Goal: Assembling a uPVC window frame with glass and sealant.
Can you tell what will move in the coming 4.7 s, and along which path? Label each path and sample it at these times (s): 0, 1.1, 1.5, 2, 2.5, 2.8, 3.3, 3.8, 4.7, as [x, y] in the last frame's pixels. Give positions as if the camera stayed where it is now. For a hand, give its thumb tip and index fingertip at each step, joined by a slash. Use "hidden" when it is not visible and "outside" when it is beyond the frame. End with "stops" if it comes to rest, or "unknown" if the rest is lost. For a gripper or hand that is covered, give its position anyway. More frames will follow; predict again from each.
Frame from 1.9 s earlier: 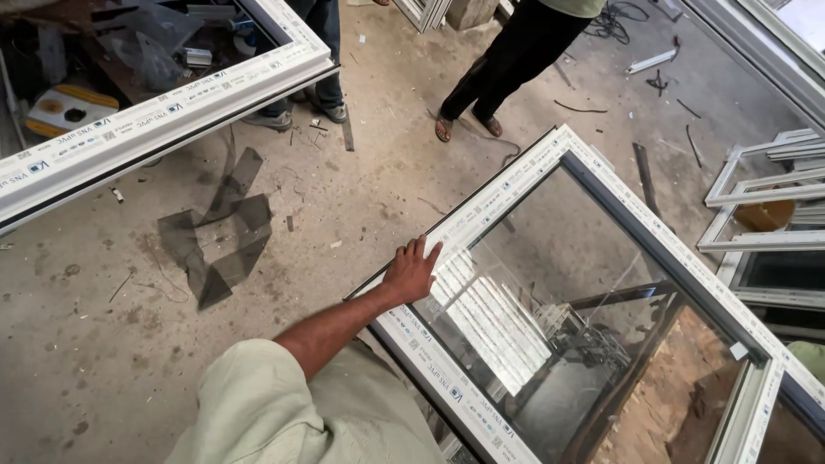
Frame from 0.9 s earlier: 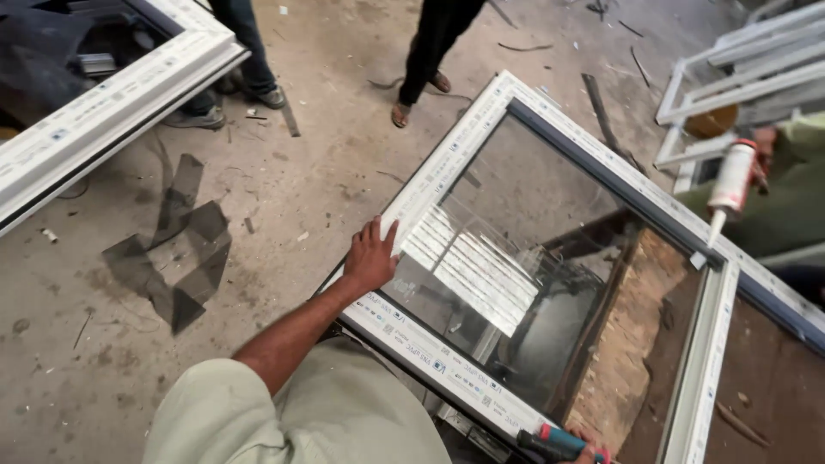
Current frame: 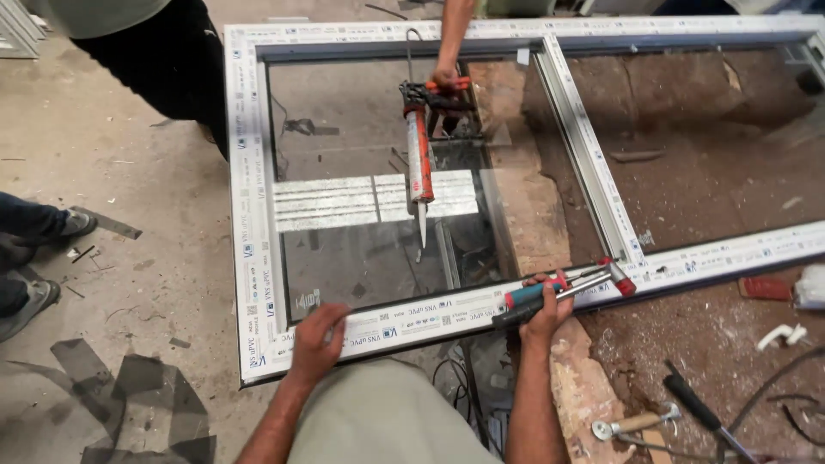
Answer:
red-faced mallet with black grip: [576, 287] [593, 383] [586, 358] [557, 343] [587, 327] [619, 363] [644, 397] [603, 392] [567, 366]
chisel with teal and pink handle: [548, 289] [554, 384] [547, 361] [527, 350] [554, 323] [586, 347] [606, 376] [569, 371] [532, 358]
large white uPVC frame without crossbar: hidden [285, 153] [285, 153] [285, 153] [285, 153] [285, 153] [492, 262] [573, 288] [468, 320]
left hand: [343, 321]/[345, 311] outside outside [329, 327]/[271, 331] [230, 352]/[227, 348] [259, 311]/[247, 293] [337, 326]/[330, 278] [341, 366]/[341, 319] [329, 357]/[305, 321]
right hand: [549, 281]/[562, 268] [551, 373]/[579, 368] [534, 358]/[564, 351] [516, 347]/[532, 332] [544, 318]/[561, 307] [572, 339]/[597, 331] [592, 365]/[618, 361] [554, 361]/[578, 356] [515, 349]/[536, 340]

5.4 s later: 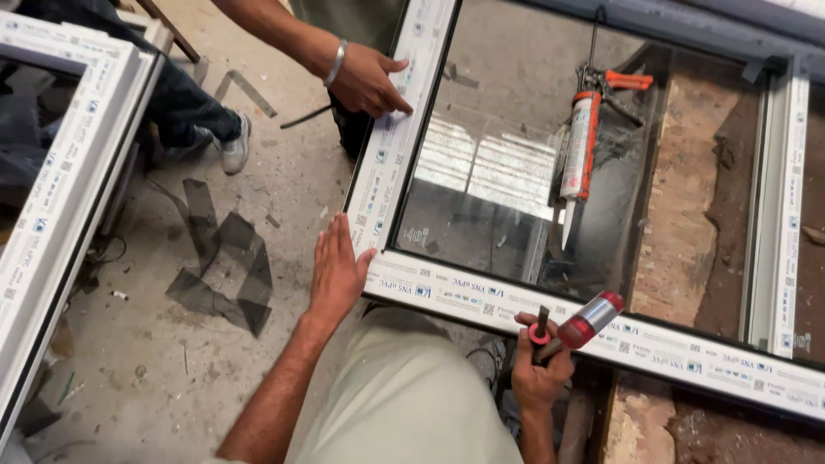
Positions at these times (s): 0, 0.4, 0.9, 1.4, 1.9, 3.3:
red-faced mallet with black grip: [571, 335] [545, 322] [490, 320] [463, 314] [463, 314] hidden
chisel with teal and pink handle: [539, 335] [523, 326] [470, 313] [444, 304] [444, 304] hidden
large white uPVC frame without crossbar: [606, 338] [633, 338] [634, 323] [540, 286] [514, 288] [514, 288]
left hand: [373, 253]/[340, 216] [376, 258]/[372, 220] [375, 292]/[391, 258] [362, 262]/[367, 218] [317, 276]/[332, 251] [342, 254]/[367, 261]
right hand: [525, 330]/[534, 320] [511, 326]/[523, 310] [450, 307]/[466, 299] [429, 297]/[451, 295] [436, 297]/[455, 298] outside

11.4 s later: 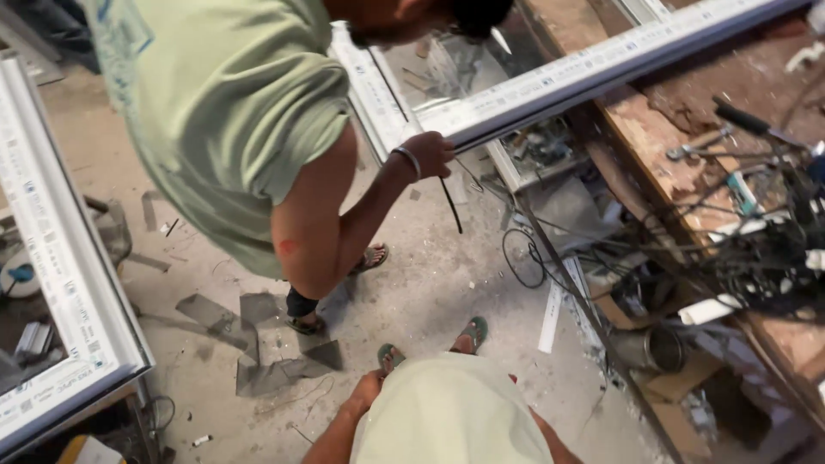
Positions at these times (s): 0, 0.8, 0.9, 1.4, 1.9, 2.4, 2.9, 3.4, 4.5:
red-faced mallet with black grip: hidden [565, 321] [573, 299] [511, 311] [564, 264] [748, 104] [615, 202] [620, 227] [580, 292]
chisel with teal and pink handle: hidden [555, 327] [556, 304] [515, 302] [549, 244] [565, 237] [563, 209] [592, 192] [560, 255]
left hand: [389, 379]/[387, 376] [362, 401]/[366, 394] [379, 386]/[383, 378] [542, 309]/[546, 279] [558, 250]/[555, 233] [577, 244]/[566, 227] [590, 208]/[575, 206] [620, 194]/[600, 188] [572, 255]/[561, 239]

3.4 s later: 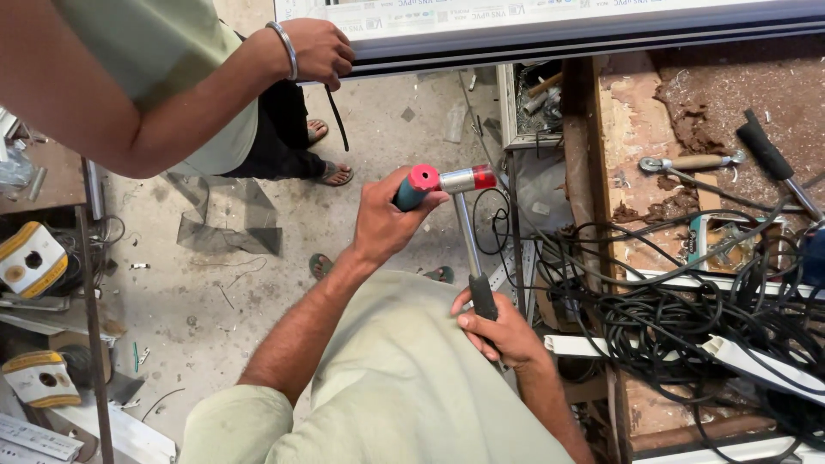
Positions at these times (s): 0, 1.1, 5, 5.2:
red-faced mallet with black grip: [468, 236] [392, 284] [515, 151] [445, 204]
chisel with teal and pink handle: [418, 184] [360, 240] [365, 198] [362, 201]
left hand: [447, 200]/[433, 183] [380, 245]/[370, 223] [386, 209]/[376, 191] [382, 220]/[380, 192]
right hand: [460, 319]/[457, 313] [413, 343]/[420, 318] [497, 184]/[499, 186] [442, 230]/[447, 230]

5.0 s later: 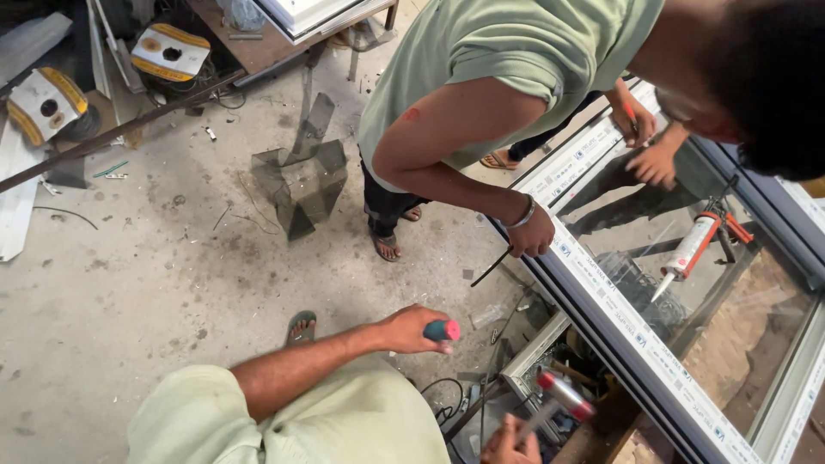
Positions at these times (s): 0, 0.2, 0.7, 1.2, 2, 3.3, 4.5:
red-faced mallet with black grip: [541, 415] [464, 386] [454, 382] [535, 392] [466, 463] [415, 423] [430, 407]
chisel with teal and pink handle: [443, 330] [459, 344] [438, 341] [419, 306] [445, 359] [419, 361] [427, 362]
left hand: [450, 355]/[452, 334] [461, 373]/[472, 351] [448, 364]/[458, 336] [442, 327]/[444, 313] [462, 369]/[449, 361] [446, 365]/[437, 358] [448, 375]/[433, 364]
right hand: [508, 418]/[506, 420] [443, 400]/[444, 402] [443, 401]/[453, 396] [498, 422]/[522, 383] [449, 432]/[449, 448] [429, 427]/[436, 459] [436, 423]/[443, 446]

